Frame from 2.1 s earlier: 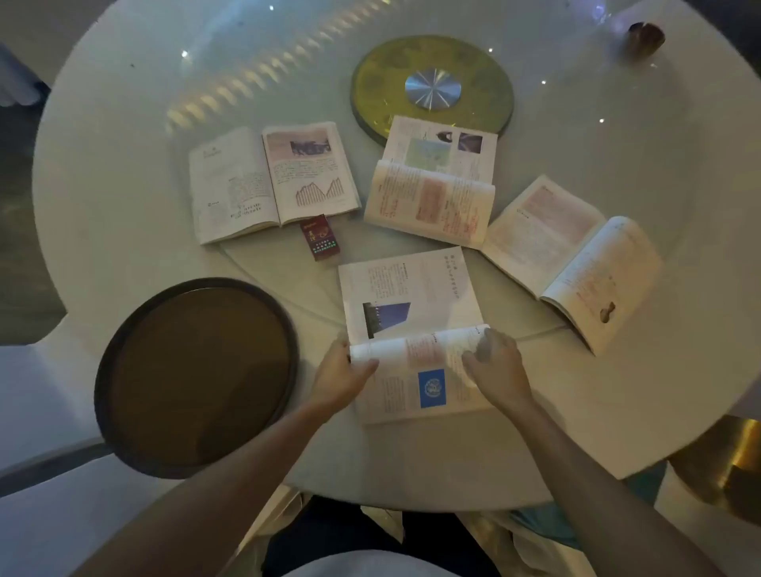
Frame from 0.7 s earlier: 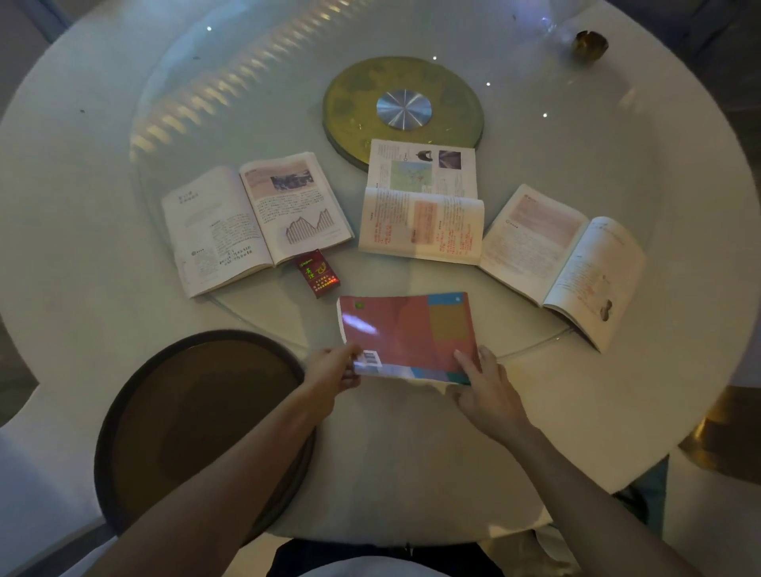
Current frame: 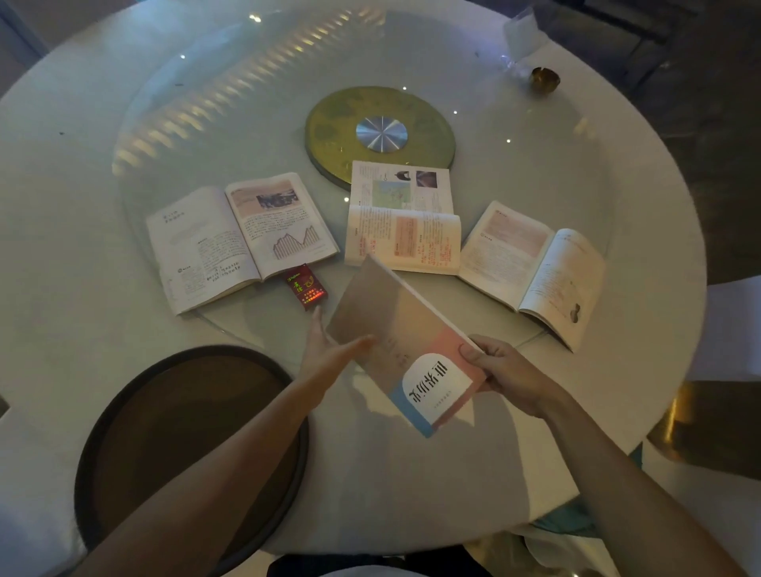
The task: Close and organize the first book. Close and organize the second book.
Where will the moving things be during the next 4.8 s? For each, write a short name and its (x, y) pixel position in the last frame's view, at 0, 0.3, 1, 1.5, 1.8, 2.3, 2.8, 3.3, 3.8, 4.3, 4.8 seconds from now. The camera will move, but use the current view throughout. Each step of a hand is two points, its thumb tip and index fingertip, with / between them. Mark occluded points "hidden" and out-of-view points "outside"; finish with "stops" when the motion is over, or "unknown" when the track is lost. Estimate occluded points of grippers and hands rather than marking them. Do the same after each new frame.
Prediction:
tan World History textbook: (404, 345) (412, 369) (389, 356) (400, 354) stops
Chinese History textbook with golden relief cover: (533, 271) (533, 271) (533, 271) (533, 271) (533, 271) (529, 274) (521, 312) (516, 307) (499, 307) (501, 314) (495, 319)
left hand: (376, 334)/(325, 303) (366, 344)/(355, 330) (368, 396)/(368, 389) (384, 383)/(357, 380) (487, 311)/(468, 308) (545, 303)/(544, 314) (506, 335)/(507, 341) (470, 318)/(487, 326) (498, 334)/(491, 354) (513, 328)/(505, 340) (504, 342)/(496, 346)
right hand: (461, 348)/(443, 343) (467, 333)/(466, 331) (438, 368)/(444, 378) (459, 360)/(462, 364) (539, 299)/(538, 305) (590, 275)/(595, 272) (598, 316)/(591, 319) (594, 272)/(584, 281) (530, 294)/(524, 264) (545, 325)/(547, 310) (567, 352)/(569, 338)

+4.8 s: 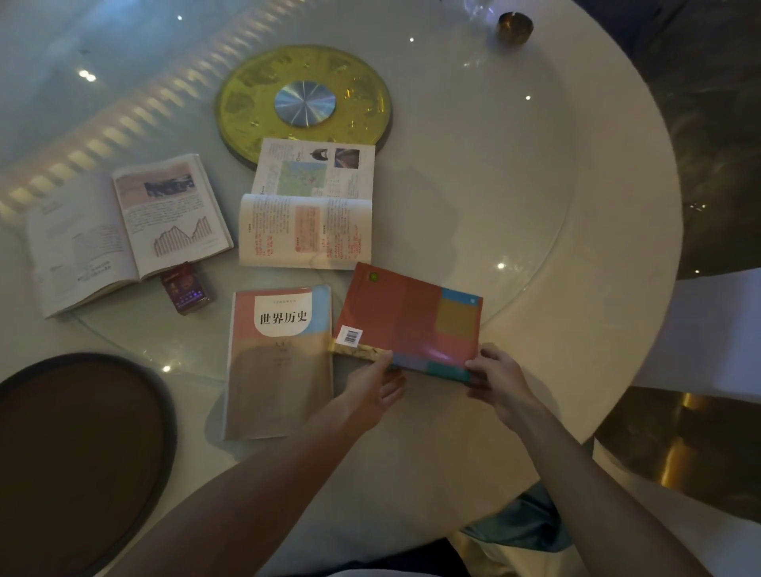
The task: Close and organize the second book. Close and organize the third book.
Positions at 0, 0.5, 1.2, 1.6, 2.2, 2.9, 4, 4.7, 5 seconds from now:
Chinese History textbook with golden relief cover: (408, 324) (397, 333) (313, 361) (266, 386) (266, 358) (276, 365) (276, 353) stops
Chinese History textbook with horse chariot cover: (309, 202) (309, 202) (309, 202) (309, 202) (309, 202) (309, 202) (318, 212) (344, 244) (344, 247)
left hand: (393, 357)/(393, 359) (383, 323)/(386, 321) (250, 343)/(203, 295) (234, 363)/(243, 348) (223, 348)/(238, 345) (238, 367)/(236, 361) (248, 241)/(255, 246) (312, 233)/(320, 250) (359, 260)/(355, 269)
right hand: (467, 369)/(476, 352) (448, 354)/(449, 332) (354, 340)/(345, 325) (253, 314)/(270, 313) (302, 356)/(303, 352) (319, 360)/(321, 358) (373, 252)/(377, 249) (396, 222)/(394, 230) (384, 232)/(388, 205)

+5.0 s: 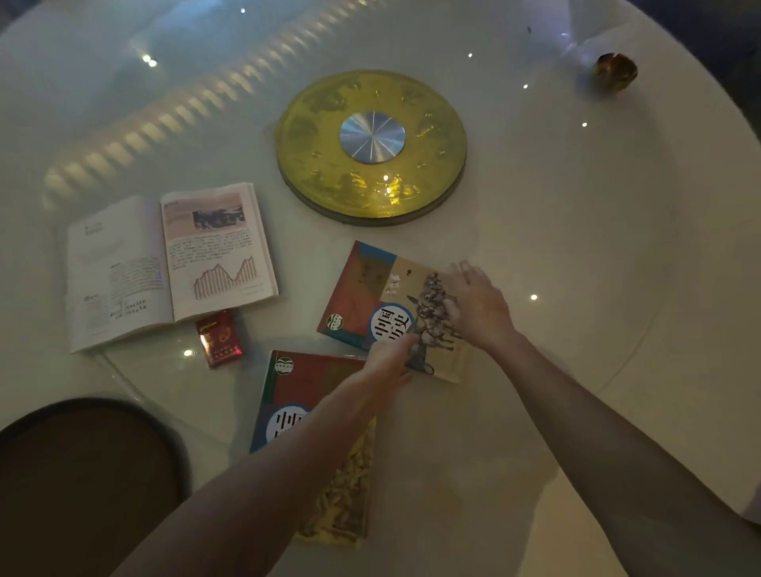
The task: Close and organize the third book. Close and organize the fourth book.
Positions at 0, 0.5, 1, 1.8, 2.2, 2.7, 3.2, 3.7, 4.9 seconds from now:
Chinese History textbook with horse chariot cover: (398, 312) (454, 328) (456, 366) (309, 458) (307, 454) (321, 417) (327, 369) stops
World History textbook with warship cover: (169, 263) (169, 263) (169, 263) (169, 263) (169, 263) (169, 263) (169, 263) (165, 262) (188, 260)
left hand: (418, 339)/(410, 345) (436, 345)/(421, 345) (420, 357)/(423, 348) (260, 465)/(263, 441) (258, 462)/(265, 442) (271, 418)/(282, 408) (261, 347)/(263, 338) (84, 303)/(53, 301) (145, 284)/(149, 279)
right hand: (447, 302)/(454, 269) (500, 367)/(512, 359) (489, 388)/(474, 387) (351, 467)/(360, 448) (355, 467)/(364, 459) (365, 424)/(375, 429) (367, 348)/(390, 339) (234, 257)/(269, 254) (229, 264)/(218, 276)

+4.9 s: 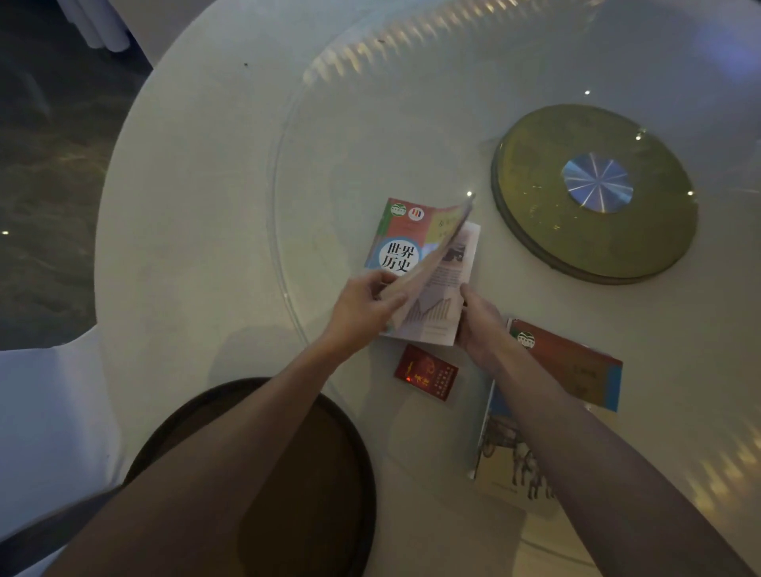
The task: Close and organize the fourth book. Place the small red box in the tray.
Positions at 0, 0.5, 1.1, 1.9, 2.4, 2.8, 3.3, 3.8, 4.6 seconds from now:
World History textbook with warship cover: (419, 271) (420, 264) (535, 356) (555, 423) stops
small red box: (426, 371) (426, 371) (426, 371) (426, 371) (426, 371) (426, 371) (424, 372) (410, 385) (295, 469)
left hand: (406, 294)/(403, 288) (368, 285)/(345, 278) (499, 344)/(490, 333) (512, 425)/(506, 403) (506, 424)/(508, 419) (510, 419)/(503, 408) (416, 372)/(384, 356) (404, 410)/(407, 389) (276, 479)/(274, 445)
right hand: (458, 287)/(435, 293) (452, 303)/(449, 280) (591, 394)/(573, 392) (606, 478)/(603, 476) (599, 458)/(607, 482) (602, 453)/(597, 469) (493, 399)/(481, 368) (425, 399)/(423, 381) (287, 510)/(287, 498)

